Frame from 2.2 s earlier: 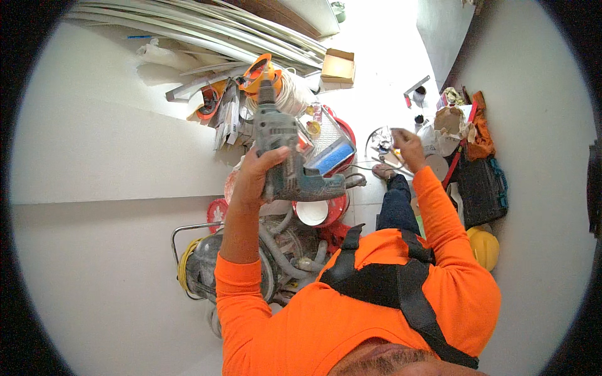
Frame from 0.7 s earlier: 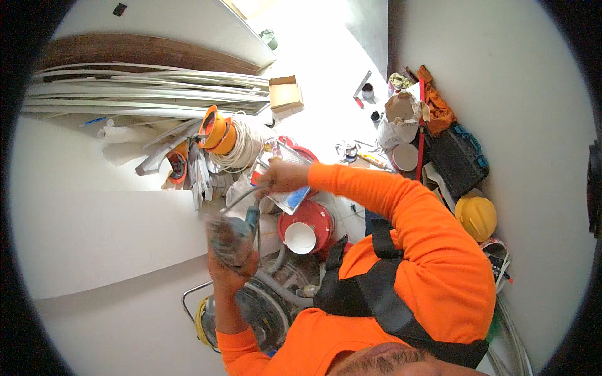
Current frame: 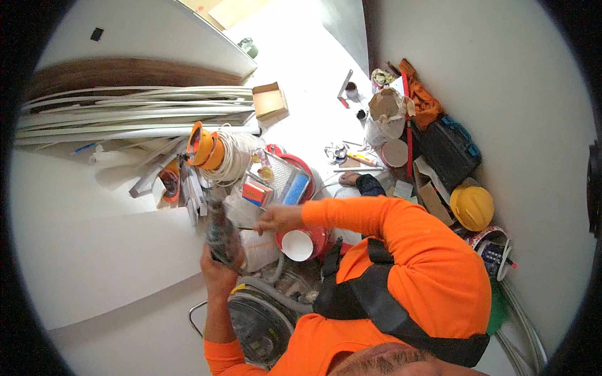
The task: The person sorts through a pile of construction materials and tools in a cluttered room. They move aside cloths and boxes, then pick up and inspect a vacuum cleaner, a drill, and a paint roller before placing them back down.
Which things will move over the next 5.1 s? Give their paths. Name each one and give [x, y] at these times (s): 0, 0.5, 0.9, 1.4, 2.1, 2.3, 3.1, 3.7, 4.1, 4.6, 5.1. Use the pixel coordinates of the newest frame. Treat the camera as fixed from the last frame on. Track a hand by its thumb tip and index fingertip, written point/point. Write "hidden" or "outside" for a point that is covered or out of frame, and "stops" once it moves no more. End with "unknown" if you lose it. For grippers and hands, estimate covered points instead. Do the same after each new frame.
grey-teal corded drill: [222, 235] [231, 250] [233, 261] [232, 242] [242, 216] [267, 238] [297, 181] [420, 199] [482, 264] [486, 245] hidden
left hand: [243, 250]/[226, 234] [243, 269]/[235, 246] [241, 276]/[238, 252] [236, 259]/[227, 238] [249, 235]/[236, 221] [274, 258]/[272, 240] [309, 190]/[300, 181] [402, 210]/[399, 200] [346, 221]/[347, 203] [301, 234]/[295, 213] [291, 248]/[285, 234]
right hand: [257, 235]/[260, 233] [260, 234]/[263, 231] [242, 218]/[236, 212] [258, 245]/[254, 236] [277, 230]/[275, 227] [281, 227]/[276, 215] [315, 204]/[306, 189] [402, 229]/[436, 203] [492, 258]/[488, 256] [492, 246]/[488, 242] [479, 258]/[483, 258]

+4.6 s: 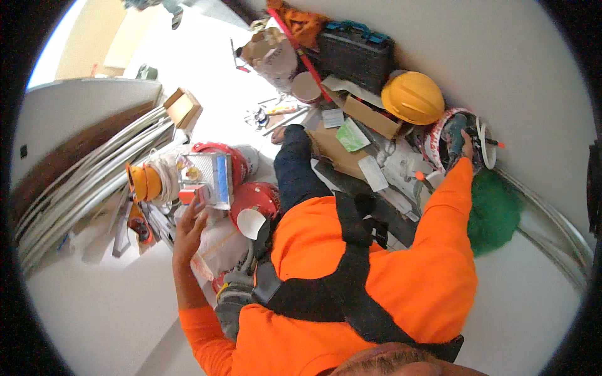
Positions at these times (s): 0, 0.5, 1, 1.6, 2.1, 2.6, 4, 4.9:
light green paper packet: [352, 135] [352, 135] [352, 135] [352, 135] [359, 144] [406, 59] hidden hidden
left hand: [203, 215]/[195, 197] [224, 231]/[217, 220] [230, 235]/[226, 227] [277, 259]/[276, 259] [274, 254]/[277, 256] [262, 253]/[264, 252] [285, 266]/[283, 264] [290, 271]/[293, 270]
right hand: [464, 132]/[458, 131] [457, 152]/[463, 150] [375, 153]/[378, 148] [352, 151]/[366, 135] [364, 148]/[372, 140] [425, 67]/[425, 55] [353, 115]/[347, 111] [315, 120]/[314, 115]

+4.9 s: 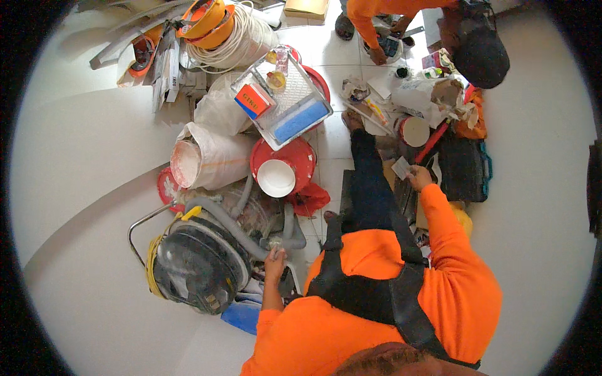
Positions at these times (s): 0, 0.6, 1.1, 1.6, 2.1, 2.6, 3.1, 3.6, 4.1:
blue and grey grinding disc: hidden hidden [359, 106] [359, 109] [339, 104] [307, 152] [299, 165] [284, 179] [292, 178]
worn brown sandpaper piece: hidden [364, 96] [369, 100] [366, 101] [347, 96] [304, 128] [293, 142] [312, 154] [299, 169]
left hand: [282, 251]/[278, 247] [310, 269]/[308, 272] [321, 272]/[322, 280] [317, 261]/[317, 264] [312, 257]/[311, 257] [296, 168]/[285, 157] [279, 181]/[279, 173] [269, 199]/[266, 188] [276, 198]/[273, 187]
right hand: [408, 175]/[410, 169] [369, 118]/[372, 123] [366, 113]/[367, 109] [365, 111]/[367, 110] [352, 105]/[351, 100] [320, 142]/[318, 145] [313, 147]/[309, 150] [322, 157]/[315, 145] [307, 171]/[300, 181]

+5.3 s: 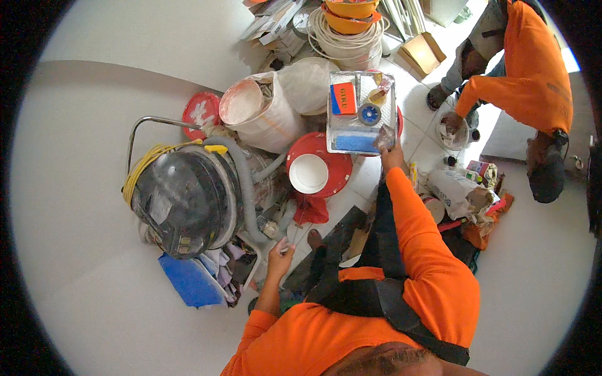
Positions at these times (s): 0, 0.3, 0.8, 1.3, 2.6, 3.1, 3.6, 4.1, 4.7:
worn brown sandpaper piece: [385, 138] [392, 127] [385, 123] stops
white and yellow sealant tube: [413, 174] [413, 174] [413, 174] [413, 174] [413, 174] [415, 174] [429, 167] [433, 176] [402, 177]
left hand: [293, 246]/[285, 238] [291, 247]/[281, 238] [285, 246]/[279, 238] [279, 222]/[273, 212] [315, 217]/[306, 218] [312, 247]/[303, 253] [326, 232]/[316, 239] [319, 228]/[311, 233] [287, 239]/[286, 249]
right hand: [384, 145]/[390, 137] [389, 133]/[395, 125] [408, 215]/[414, 213] [408, 251]/[412, 250] [424, 202]/[426, 203] [410, 182]/[416, 183] [422, 170]/[427, 167] [423, 183]/[430, 183] [398, 188]/[405, 184]

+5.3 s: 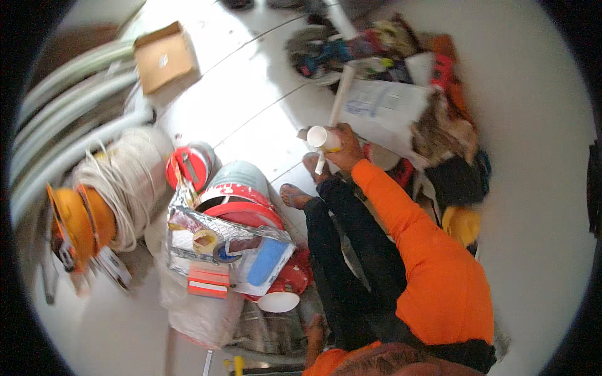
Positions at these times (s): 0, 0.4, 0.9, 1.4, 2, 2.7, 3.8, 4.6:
white and yellow sealant tube: [325, 139] [458, 171] [459, 216] [462, 210] [469, 231] [477, 292] hidden hidden
short white PVC pipe: [336, 113] [437, 158] [448, 203] [450, 201] [458, 220] [472, 282] [448, 285] [460, 263]
left hand: [322, 320]/[321, 318] [277, 319]/[276, 314] [255, 292]/[243, 277] [244, 287]/[225, 268] [272, 269]/[244, 244] [295, 223]/[262, 191] [321, 227]/[276, 181] [260, 277]/[232, 249]
right hand: [324, 152]/[327, 131] [445, 165]/[449, 165] [461, 204]/[457, 208] [464, 200]/[459, 205] [471, 220]/[466, 222] [481, 281]/[472, 288] [455, 280]/[451, 286] [473, 274]/[461, 278]

